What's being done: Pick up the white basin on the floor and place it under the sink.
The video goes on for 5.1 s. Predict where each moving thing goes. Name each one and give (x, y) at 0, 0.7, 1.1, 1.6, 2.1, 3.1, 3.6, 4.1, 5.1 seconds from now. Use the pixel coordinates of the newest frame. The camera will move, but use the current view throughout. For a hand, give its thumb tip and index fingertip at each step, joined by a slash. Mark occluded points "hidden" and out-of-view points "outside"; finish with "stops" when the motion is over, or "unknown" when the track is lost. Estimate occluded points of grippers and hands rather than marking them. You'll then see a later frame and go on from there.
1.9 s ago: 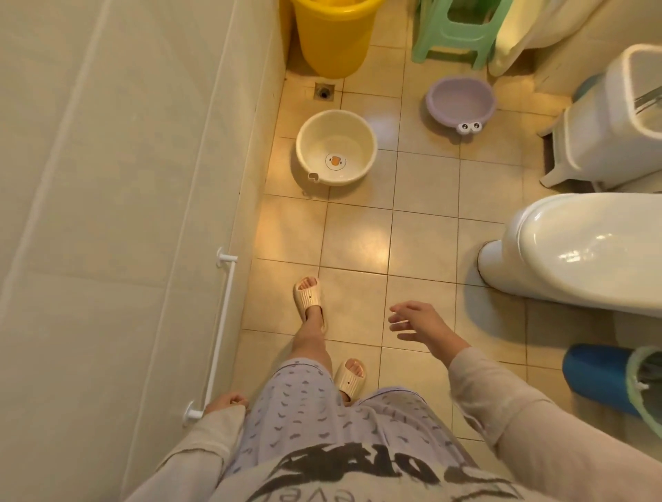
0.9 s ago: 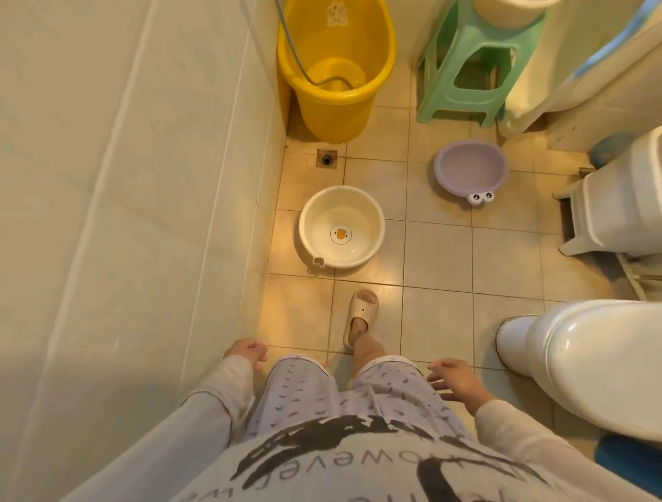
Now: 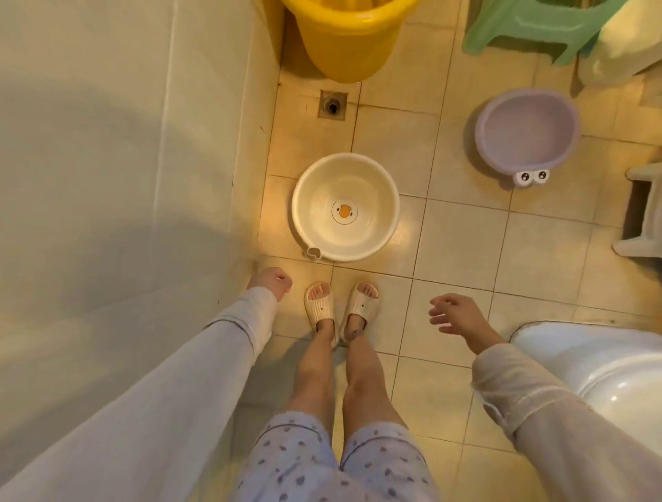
white basin with duck print: (345, 207) (347, 203) (354, 229) (386, 301) (457, 368) outside outside outside outside
left hand: (288, 281)/(290, 284) (306, 226)/(297, 227) (300, 252)/(295, 250) (285, 319)/(276, 304) (343, 310)/(341, 280) outside outside outside outside
right hand: (436, 302)/(428, 305) (379, 237)/(386, 234) (399, 269)/(405, 262) (457, 363)/(459, 343) (473, 458)/(484, 443) outside outside outside outside

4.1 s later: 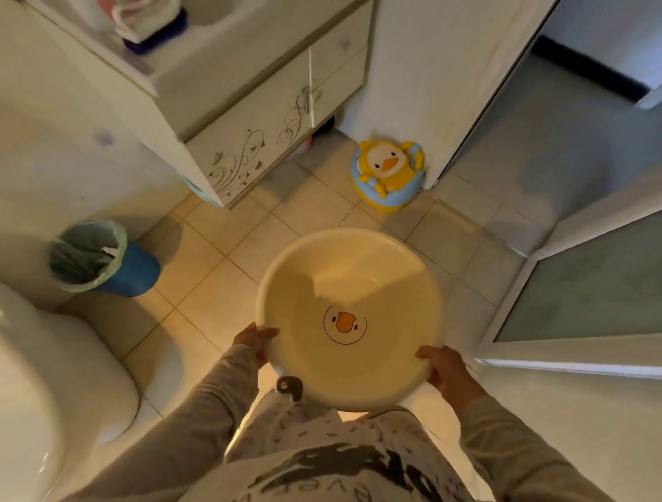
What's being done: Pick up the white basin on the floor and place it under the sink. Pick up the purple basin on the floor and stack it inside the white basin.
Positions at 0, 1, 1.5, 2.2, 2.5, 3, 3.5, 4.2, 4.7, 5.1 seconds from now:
white basin with duck print: (350, 319) (396, 182) (353, 181) (333, 217) (311, 221) (284, 204) (276, 207) stops
left hand: (282, 333)/(272, 324) (364, 231)/(351, 241) (327, 226)/(316, 236) (319, 251)/(314, 256) (300, 248)/(295, 250) (274, 230)/(270, 233) (331, 276)/(335, 278) (350, 271)/(350, 269) (455, 302)/(451, 300) (453, 335)/(450, 331)
right hand: (413, 355)/(416, 347) (447, 175)/(442, 179) (404, 173)/(400, 176) (369, 209)/(365, 209) (341, 214)/(338, 212) (309, 197)/(309, 195) (383, 211)/(381, 213) (415, 162)/(415, 166) (355, 191)/(356, 195) (322, 252)/(322, 258)

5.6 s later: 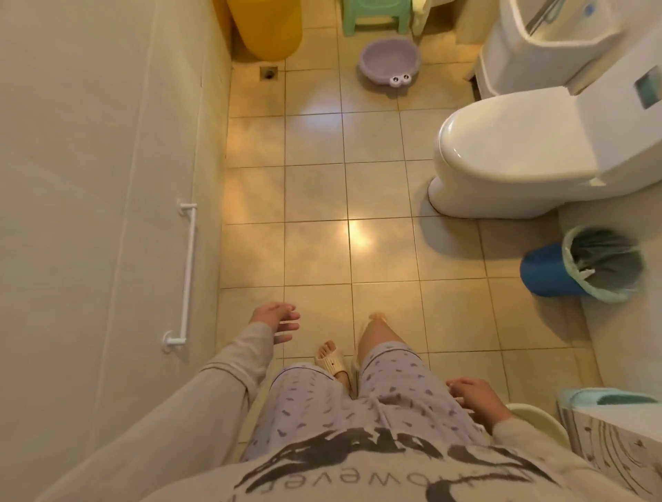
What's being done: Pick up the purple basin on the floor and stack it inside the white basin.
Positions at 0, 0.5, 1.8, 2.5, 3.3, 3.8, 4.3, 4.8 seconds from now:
purple basin with cartoon eyes: (390, 62) (390, 62) (390, 62) (390, 62) (390, 62) (393, 59) (388, 19) outside
left hand: (288, 307)/(296, 308) (274, 250)/(279, 255) (285, 20)/(288, 25) outside (346, 6)/(346, 11) (366, 62)/(360, 67) (362, 19)/(359, 25) outside
right hand: (454, 390)/(445, 389) (418, 196)/(413, 201) (407, 36)/(404, 42) outside (391, 38)/(387, 41) (393, 78)/(399, 91) (396, 46)/(399, 57) outside

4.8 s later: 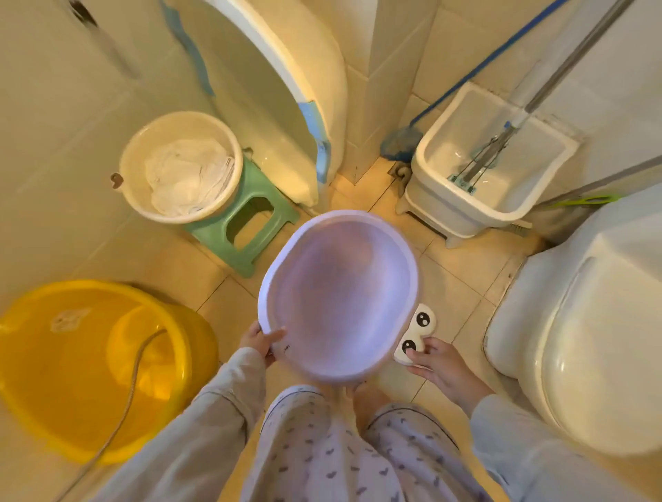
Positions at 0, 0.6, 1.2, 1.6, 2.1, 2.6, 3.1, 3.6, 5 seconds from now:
purple basin with cartoon eyes: (339, 295) (393, 348) outside outside outside outside outside outside outside
left hand: (286, 331)/(279, 321) (322, 330)/(317, 313) (455, 482)/(460, 449) outside outside outside outside outside outside
right hand: (407, 355)/(408, 342) (415, 442)/(423, 432) outside outside outside outside outside outside outside

